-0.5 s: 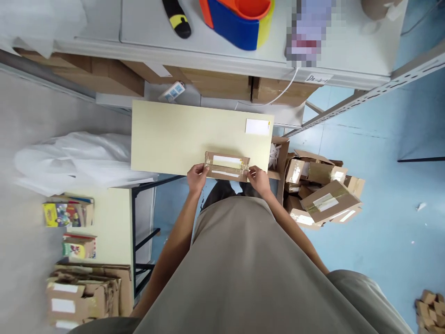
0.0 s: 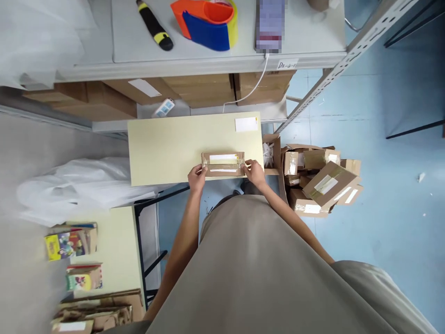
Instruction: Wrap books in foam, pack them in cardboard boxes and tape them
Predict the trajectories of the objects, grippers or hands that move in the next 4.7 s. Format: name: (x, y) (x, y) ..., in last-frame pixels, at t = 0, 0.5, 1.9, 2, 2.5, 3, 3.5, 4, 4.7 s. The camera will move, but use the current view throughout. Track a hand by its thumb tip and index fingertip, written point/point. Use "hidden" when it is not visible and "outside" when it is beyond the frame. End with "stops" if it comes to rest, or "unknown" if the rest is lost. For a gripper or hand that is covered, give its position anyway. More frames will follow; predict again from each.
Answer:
small labeled cardboard box: (223, 164) (244, 194) (284, 186) (281, 185) (284, 185) (289, 182) (290, 181) (290, 187) (290, 187)
left hand: (205, 168)/(203, 165) (226, 198)/(226, 195) (286, 192)/(283, 192) (284, 192)/(281, 193) unknown
right hand: (242, 166)/(243, 164) (264, 199)/(262, 198) (295, 180)/(297, 175) (292, 179)/(294, 175) (296, 183)/(300, 181) (297, 183)/(299, 182) (286, 186)/(288, 185) (225, 199)/(226, 192) (101, 234)/(106, 228)

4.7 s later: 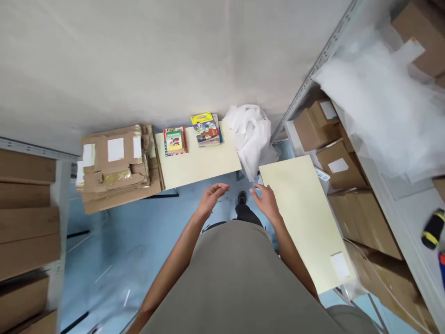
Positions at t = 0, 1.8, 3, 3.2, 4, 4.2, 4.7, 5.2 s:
yellow and purple cartoon book: (205, 128) (203, 128) (230, 159) (250, 169) (320, 209) (323, 211) (325, 211) (334, 220)
left hand: (227, 185)/(227, 189) (195, 135)/(197, 136) (220, 159)/(224, 168) (237, 163)/(240, 172) (316, 206)/(306, 203) (323, 214)/(314, 209) (323, 223)/(317, 218) (321, 209)/(313, 197)
right hand: (251, 189)/(250, 185) (204, 144)/(211, 134) (234, 159)/(240, 163) (253, 173)/(258, 174) (338, 225)/(329, 217) (341, 228)/(332, 219) (321, 219)/(321, 212) (352, 230)/(338, 221)

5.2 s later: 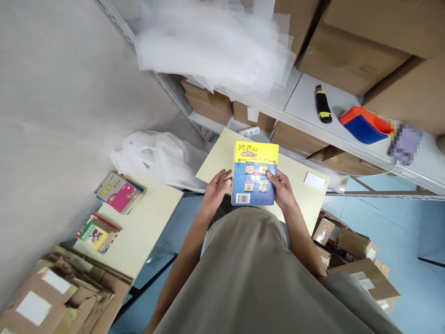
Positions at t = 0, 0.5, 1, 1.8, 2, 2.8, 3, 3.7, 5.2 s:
yellow and purple cartoon book: (254, 173) (251, 178) (248, 177) (246, 177) (247, 176) (236, 190) (235, 191) (234, 180) (239, 174)
left hand: (231, 179)/(231, 170) (233, 182)/(239, 185) (238, 182)/(240, 177) (235, 181)/(234, 182) (227, 177)/(225, 173) (228, 191)/(219, 184) (225, 190)/(216, 184) (221, 188)/(219, 185) (227, 175)/(229, 169)
right hand: (266, 171)/(261, 170) (263, 176)/(257, 173) (259, 173)/(256, 168) (258, 178)/(253, 175) (262, 178)/(256, 175) (254, 186)/(249, 182) (254, 186)/(248, 183) (252, 183)/(253, 180) (245, 183)/(249, 182)

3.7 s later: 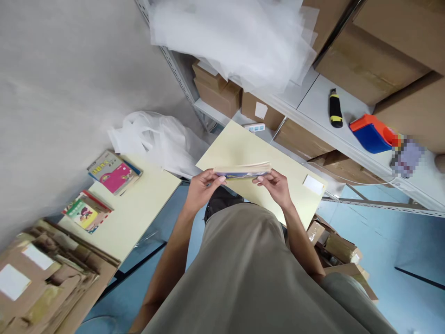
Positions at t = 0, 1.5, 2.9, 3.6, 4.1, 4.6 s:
yellow and purple cartoon book: (241, 172) (241, 171) (236, 144) stops
white foam sheet: hidden hidden hidden (172, 160) (151, 147) (132, 126)
left hand: (227, 178)/(223, 175) (230, 167)/(232, 162) (176, 157)/(178, 153) (163, 156)/(161, 152) unknown
right hand: (259, 177)/(258, 175) (247, 177)/(250, 177) (208, 155)/(210, 155) (170, 154)/(173, 152) (154, 148)/(157, 149) (148, 126)/(152, 127)

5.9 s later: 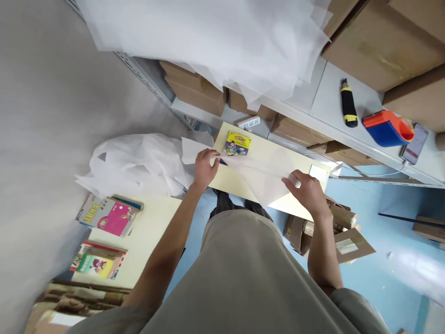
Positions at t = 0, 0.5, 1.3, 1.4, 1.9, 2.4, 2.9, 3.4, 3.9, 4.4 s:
white foam sheet: (252, 173) (274, 179) (268, 177) (268, 177) (265, 176) (264, 177) (263, 177) stops
left hand: (217, 158)/(221, 154) (258, 172)/(250, 159) (259, 178)/(246, 168) (257, 177)/(244, 168) (252, 175)/(241, 163) (249, 177)/(236, 164) (244, 177)/(239, 162) (226, 162)/(228, 154) (231, 145)/(227, 138) (232, 141)/(229, 138)
right hand: (284, 178)/(290, 184) (301, 180)/(301, 183) (289, 178)/(291, 177) (292, 182)/(293, 182) (304, 184)/(302, 184) (279, 190)/(290, 181) (276, 187)/(288, 180) (236, 169)/(237, 174) stops

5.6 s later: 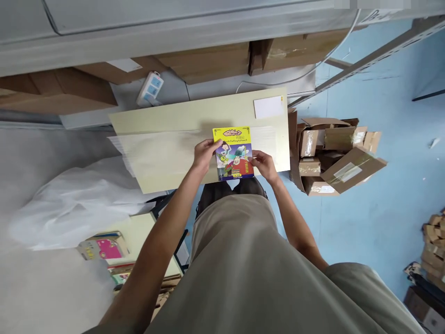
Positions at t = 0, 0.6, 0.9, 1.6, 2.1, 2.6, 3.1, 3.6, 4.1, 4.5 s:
yellow and purple cartoon book: (234, 153) (239, 149) (238, 149) (235, 147) (235, 147) (234, 148) (226, 150) (210, 155) (199, 157) (195, 159)
white foam sheet: (191, 151) (191, 151) (196, 153) (188, 154) (185, 154) (182, 154) (177, 156) (165, 156) (161, 156) (159, 157)
left hand: (224, 140)/(219, 142) (229, 144)/(226, 139) (226, 144)/(225, 138) (221, 145)/(220, 142) (228, 155)/(228, 156) (223, 156)/(226, 155) (237, 162)/(229, 154) (222, 169)/(222, 163) (212, 166)/(216, 169) (195, 167)/(194, 162)
right hand: (248, 156)/(246, 153) (257, 151)/(257, 150) (275, 156)/(279, 156) (240, 162)/(239, 163) (240, 158)/(238, 156) (244, 140)/(248, 144) (233, 142)/(238, 135) (215, 143)/(201, 130) (193, 144)/(195, 138) (199, 142)/(192, 134)

